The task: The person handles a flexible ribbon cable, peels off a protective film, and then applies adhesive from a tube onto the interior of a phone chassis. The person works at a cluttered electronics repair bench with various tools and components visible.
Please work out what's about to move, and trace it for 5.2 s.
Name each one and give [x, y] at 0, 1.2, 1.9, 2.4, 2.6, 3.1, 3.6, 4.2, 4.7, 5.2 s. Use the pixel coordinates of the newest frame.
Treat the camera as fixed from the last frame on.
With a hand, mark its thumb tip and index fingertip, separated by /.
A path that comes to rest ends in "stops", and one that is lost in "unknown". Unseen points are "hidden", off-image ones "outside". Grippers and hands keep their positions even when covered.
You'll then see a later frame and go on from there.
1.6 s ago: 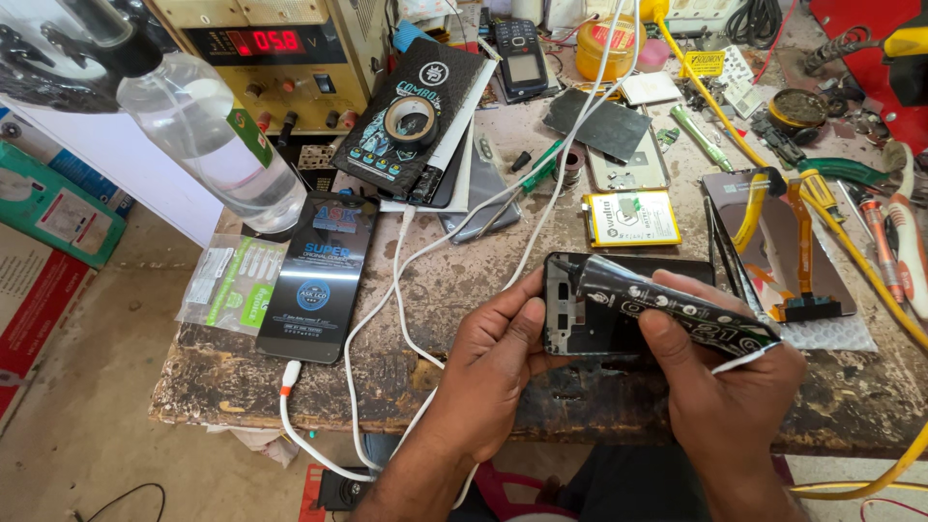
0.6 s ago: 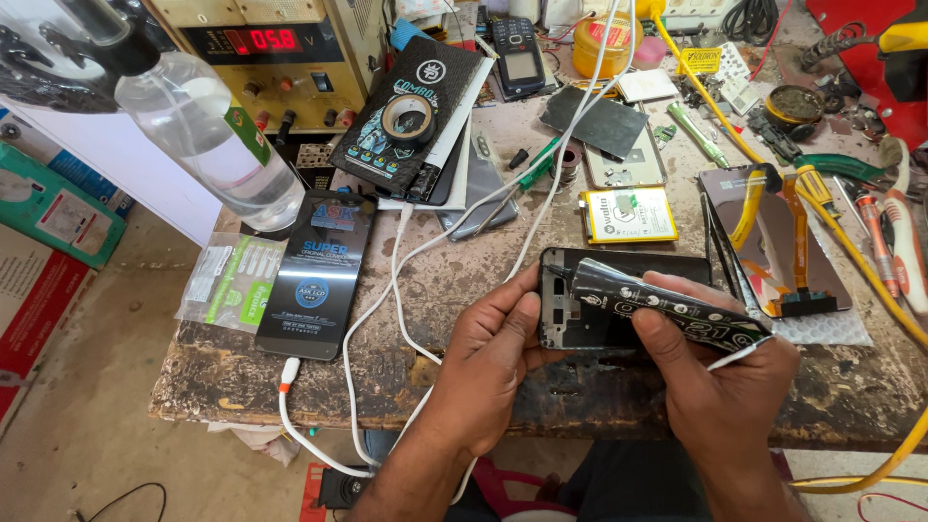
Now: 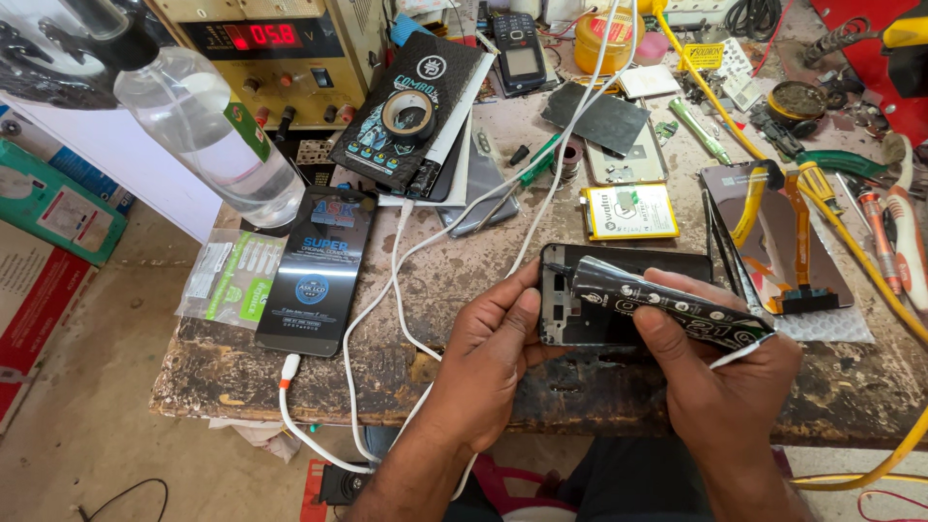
black adhesive tube: [668, 304] [667, 310] [668, 310] [667, 316] [667, 321] [669, 322] [670, 326] stops
right hand: [645, 311]/[660, 277] [643, 319]/[659, 287] [645, 320]/[660, 285] [646, 327]/[662, 291] [645, 332]/[661, 296] [647, 331]/[662, 296] [648, 337]/[663, 302] stops

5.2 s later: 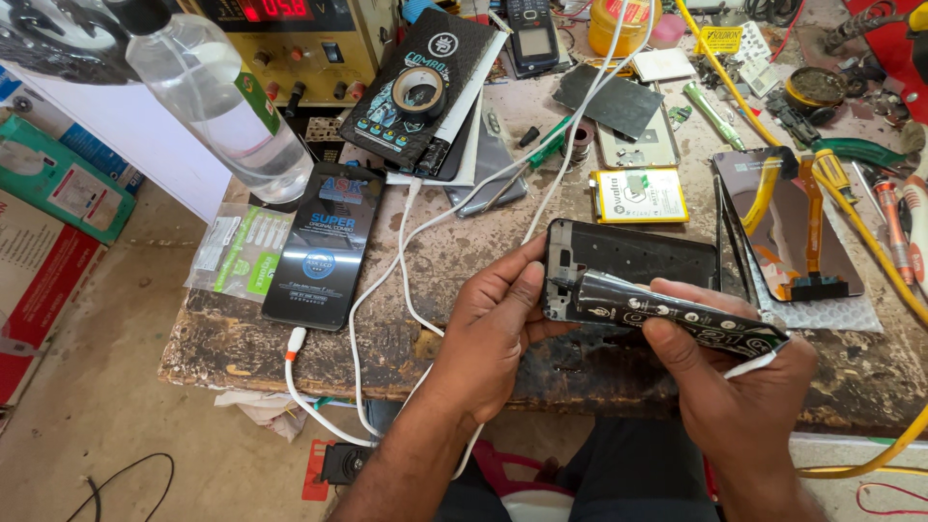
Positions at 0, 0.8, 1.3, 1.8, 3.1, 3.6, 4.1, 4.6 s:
black adhesive tube: [674, 312] [674, 314] [678, 323] [680, 324] [679, 333] stops
right hand: [655, 322]/[670, 286] [655, 322]/[670, 286] [657, 330]/[671, 294] [658, 333]/[671, 300] [658, 345]/[664, 316] [656, 342]/[664, 310] [664, 346]/[666, 318] [664, 346]/[666, 318]

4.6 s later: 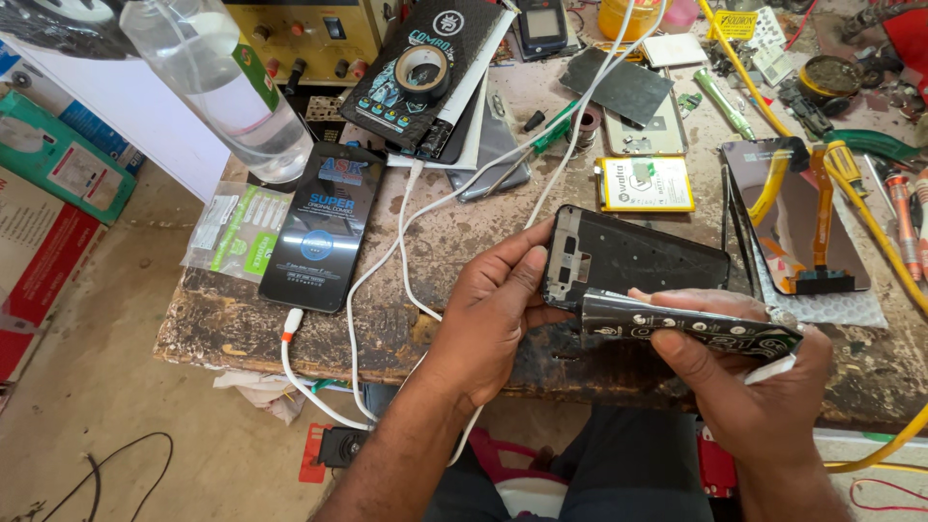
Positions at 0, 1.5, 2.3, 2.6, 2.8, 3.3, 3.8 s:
black phone chassis: [637, 268] [636, 260] [609, 239] stops
black adhesive tube: [686, 323] [797, 318] [642, 330] [630, 329] stops
left hand: [540, 252]/[561, 225] [457, 223]/[617, 192] [490, 215]/[596, 177] stops
right hand: [665, 335]/[668, 306] [803, 330]/[799, 269] [614, 328]/[641, 286] [599, 324]/[624, 281] stops

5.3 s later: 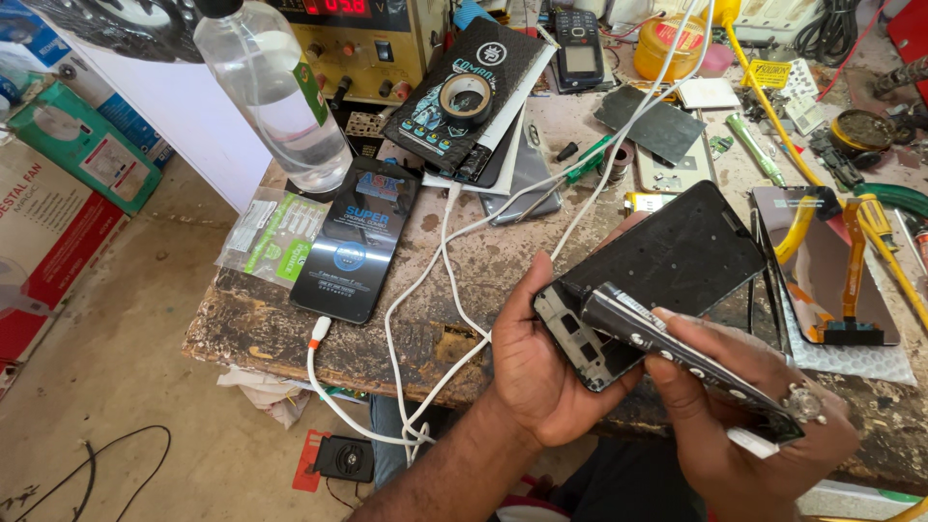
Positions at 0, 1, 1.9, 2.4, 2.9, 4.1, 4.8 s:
black adhesive tube: [686, 358] [688, 357] [719, 343] [719, 345] [727, 345] [735, 345] [743, 346]
left hand: [538, 249]/[640, 231] [540, 247]/[640, 235] [538, 248]/[648, 227] [540, 247]/[650, 227] [541, 246]/[654, 225] stops
right hand: [655, 350]/[686, 316] [661, 349]/[690, 316] [688, 343]/[720, 320] [689, 343]/[716, 315] [698, 338]/[723, 313] [702, 338]/[731, 317] [710, 333]/[735, 312]

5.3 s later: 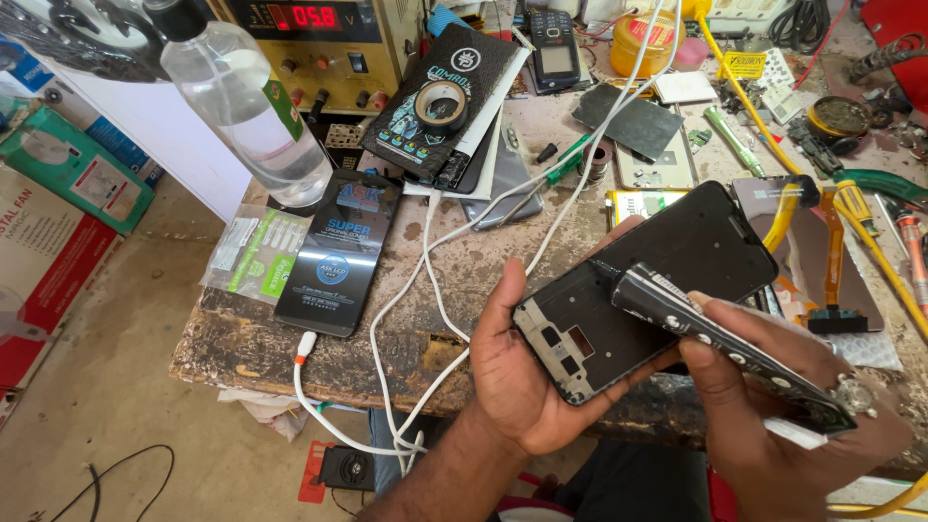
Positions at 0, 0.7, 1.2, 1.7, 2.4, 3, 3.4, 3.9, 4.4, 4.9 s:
black adhesive tube: [725, 344] [758, 328] [765, 323] [766, 323] [780, 322] [784, 325] [791, 323] [796, 319] [812, 310] [828, 305]
left hand: [508, 255]/[633, 234] [511, 254]/[639, 230] [516, 252]/[639, 226] [513, 252]/[640, 227] [515, 250]/[640, 228] [518, 250]/[645, 229] [520, 251]/[647, 229] [521, 253]/[646, 230] [523, 252]/[648, 230] [528, 251]/[654, 229]
right hand: [692, 341]/[722, 314] [721, 322]/[752, 300] [733, 314]/[760, 296] [730, 316]/[762, 297] [745, 318]/[773, 301] [752, 316]/[782, 304] [755, 317]/[786, 299] [764, 315]/[797, 296] [776, 308]/[811, 288] [794, 303]/[830, 286]

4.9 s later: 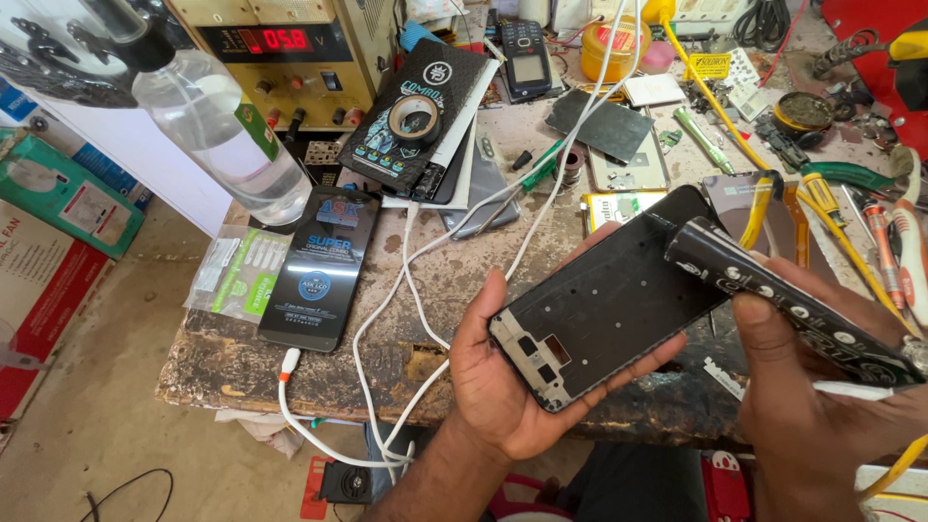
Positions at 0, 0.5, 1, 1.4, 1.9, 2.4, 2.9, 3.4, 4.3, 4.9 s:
black adhesive tube: [783, 299] [792, 297] [800, 295] [808, 292] [815, 287] [820, 289] [814, 297] [838, 284] [835, 284] [795, 284]
left hand: [491, 260]/[614, 232] [491, 261]/[615, 232] [495, 263]/[616, 234] [499, 263]/[619, 234] [499, 262]/[620, 234] [500, 261]/[620, 234] [502, 261]/[622, 232] [502, 261]/[622, 233] [503, 264]/[624, 233] [535, 327]/[576, 209]
right hand: [751, 298]/[784, 280] [758, 293]/[792, 276] [761, 298]/[797, 277] [770, 290]/[808, 267] [778, 283]/[814, 266] [783, 285]/[814, 265] [770, 287]/[801, 272] [796, 279]/[833, 262] [798, 271]/[829, 260] [791, 290]/[798, 250]

